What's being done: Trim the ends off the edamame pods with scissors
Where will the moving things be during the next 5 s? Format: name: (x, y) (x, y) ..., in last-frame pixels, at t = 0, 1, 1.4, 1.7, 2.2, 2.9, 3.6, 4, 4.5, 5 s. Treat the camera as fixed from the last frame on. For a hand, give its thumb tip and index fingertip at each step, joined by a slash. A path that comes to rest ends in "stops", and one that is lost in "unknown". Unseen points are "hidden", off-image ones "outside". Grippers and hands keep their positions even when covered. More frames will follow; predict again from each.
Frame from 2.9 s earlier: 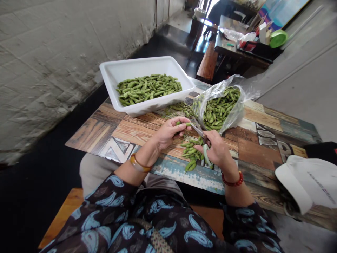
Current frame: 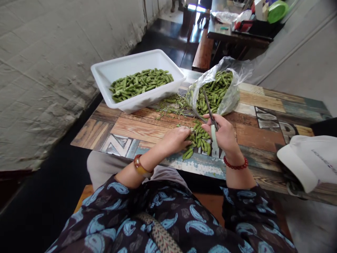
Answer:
scissors with mint-green handles: (212, 122) (207, 121) (207, 122) (206, 122) (205, 121) (202, 123) (200, 125) stops
handful of green edamame pods: (191, 138) (179, 113) (176, 109) (176, 110) (175, 110) (165, 106) (176, 111) (177, 113) (178, 114) (178, 117)
left hand: (191, 143)/(189, 140) (185, 110)/(183, 110) (185, 112)/(184, 109) (185, 110)/(183, 110) (183, 113)/(179, 109) (174, 102)/(175, 104) (186, 109)/(185, 111) (190, 114)/(186, 118) (191, 115)/(188, 119) (191, 116)/(190, 125)
right hand: (202, 125)/(203, 118) (198, 127)/(199, 120) (198, 127)/(199, 120) (198, 127)/(198, 120) (197, 127)/(198, 121) (196, 128)/(197, 122) (193, 133)/(194, 122) (191, 133)/(193, 122) (191, 133)/(192, 127) (192, 134)/(194, 124)

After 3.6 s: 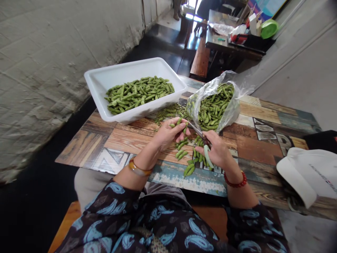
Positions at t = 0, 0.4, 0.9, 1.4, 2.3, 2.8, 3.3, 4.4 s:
scissors with mint-green handles: (203, 138) (202, 139) (200, 139) (202, 139) (196, 144) (197, 143) (209, 136) (206, 137)
handful of green edamame pods: (180, 126) (181, 128) (181, 128) (182, 132) (184, 142) (181, 133) (178, 123) (182, 127)
left hand: (190, 124)/(188, 125) (194, 130)/(190, 132) (196, 131)/(191, 134) (196, 133)/(194, 140) (189, 138)/(192, 141) (189, 137)/(191, 143) (185, 124)/(185, 122) (192, 128)/(189, 127)
right hand: (196, 147)/(197, 135) (194, 147)/(196, 135) (193, 148)/(195, 141) (195, 149)/(197, 137) (192, 150)/(193, 139) (193, 151)/(195, 144) (201, 141)/(201, 135) (196, 141)/(198, 138)

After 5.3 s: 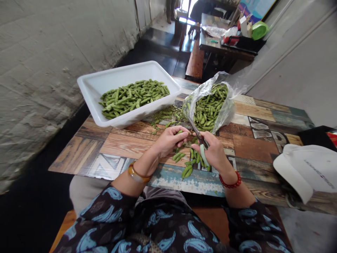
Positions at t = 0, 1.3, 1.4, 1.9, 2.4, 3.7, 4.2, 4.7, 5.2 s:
handful of green edamame pods: (180, 134) (179, 134) (179, 133) (174, 131) (172, 131) (176, 129) (179, 133) stops
left hand: (192, 134)/(189, 136) (190, 134)/(188, 137) (191, 133)/(186, 139) (175, 128)/(178, 121) (174, 120)/(171, 122) (183, 126)/(182, 126) (189, 130)/(187, 134) stops
right hand: (194, 143)/(193, 136) (191, 149)/(193, 142) (192, 147)/(194, 143) (193, 145)/(194, 141) (191, 147)/(194, 141) (191, 147)/(193, 137) (192, 147)/(193, 136) (192, 146)/(194, 143) (190, 148)/(193, 139)

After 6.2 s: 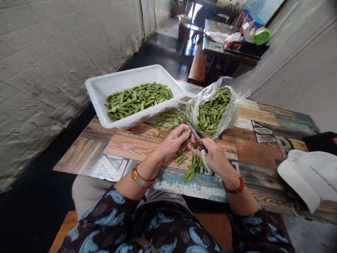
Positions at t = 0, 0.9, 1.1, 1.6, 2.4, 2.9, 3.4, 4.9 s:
scissors with mint-green handles: (200, 142) (210, 139) (217, 136) (206, 142) (201, 143) (207, 141) (207, 143) (202, 143)
handful of green edamame pods: (185, 136) (186, 135) (186, 138) (187, 138) (183, 137) hidden hidden (177, 134)
left hand: (193, 132)/(191, 135) (191, 134)/(187, 134) (197, 143)/(195, 138) (194, 133)/(193, 137) (196, 138)/(195, 142) (184, 127)/(183, 135) (184, 144)/(183, 146) (189, 137)/(186, 136)
right hand: (194, 150)/(196, 148) (200, 142)/(203, 142) (203, 139)/(205, 139) (196, 146)/(197, 141) (195, 152)/(198, 147) (199, 145)/(202, 141) (198, 145)/(200, 141) (195, 150)/(198, 147)

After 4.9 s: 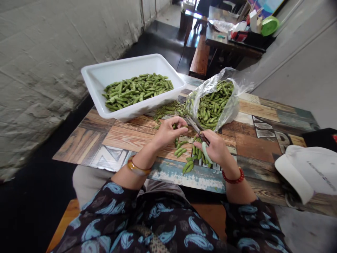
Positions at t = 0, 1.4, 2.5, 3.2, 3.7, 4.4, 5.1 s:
left hand: (188, 129)/(184, 129) (195, 130)/(192, 132) (186, 148)/(183, 146) (191, 130)/(187, 132) (193, 132)/(192, 134) (185, 123)/(179, 123) (188, 125)/(181, 125)

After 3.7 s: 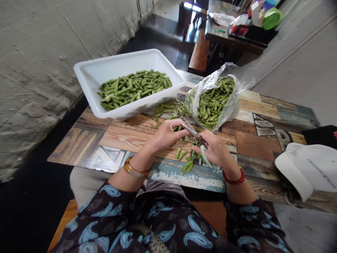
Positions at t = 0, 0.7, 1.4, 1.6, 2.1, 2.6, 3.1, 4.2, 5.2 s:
scissors with mint-green handles: (199, 138) (199, 135) (198, 136) (198, 136) (204, 134) (203, 133) (200, 136) stops
handful of green edamame pods: (177, 129) (172, 124) (174, 126) (174, 126) (167, 126) (170, 127) (173, 128) (176, 130) (176, 130)
left hand: (192, 132)/(191, 134) (185, 123)/(178, 122) (187, 124)/(180, 124) (187, 125)/(181, 124) (175, 122)/(174, 120) (174, 141)/(172, 140) (186, 128)/(184, 132) (188, 130)/(189, 135) (186, 127)/(182, 126)
right hand: (192, 146)/(195, 142) (193, 144)/(196, 137) (192, 145)/(195, 136) (191, 146)/(195, 140) (196, 140)/(199, 136) (197, 138)/(199, 135) (191, 146)/(194, 138) (192, 147)/(194, 143) (190, 146)/(193, 137)

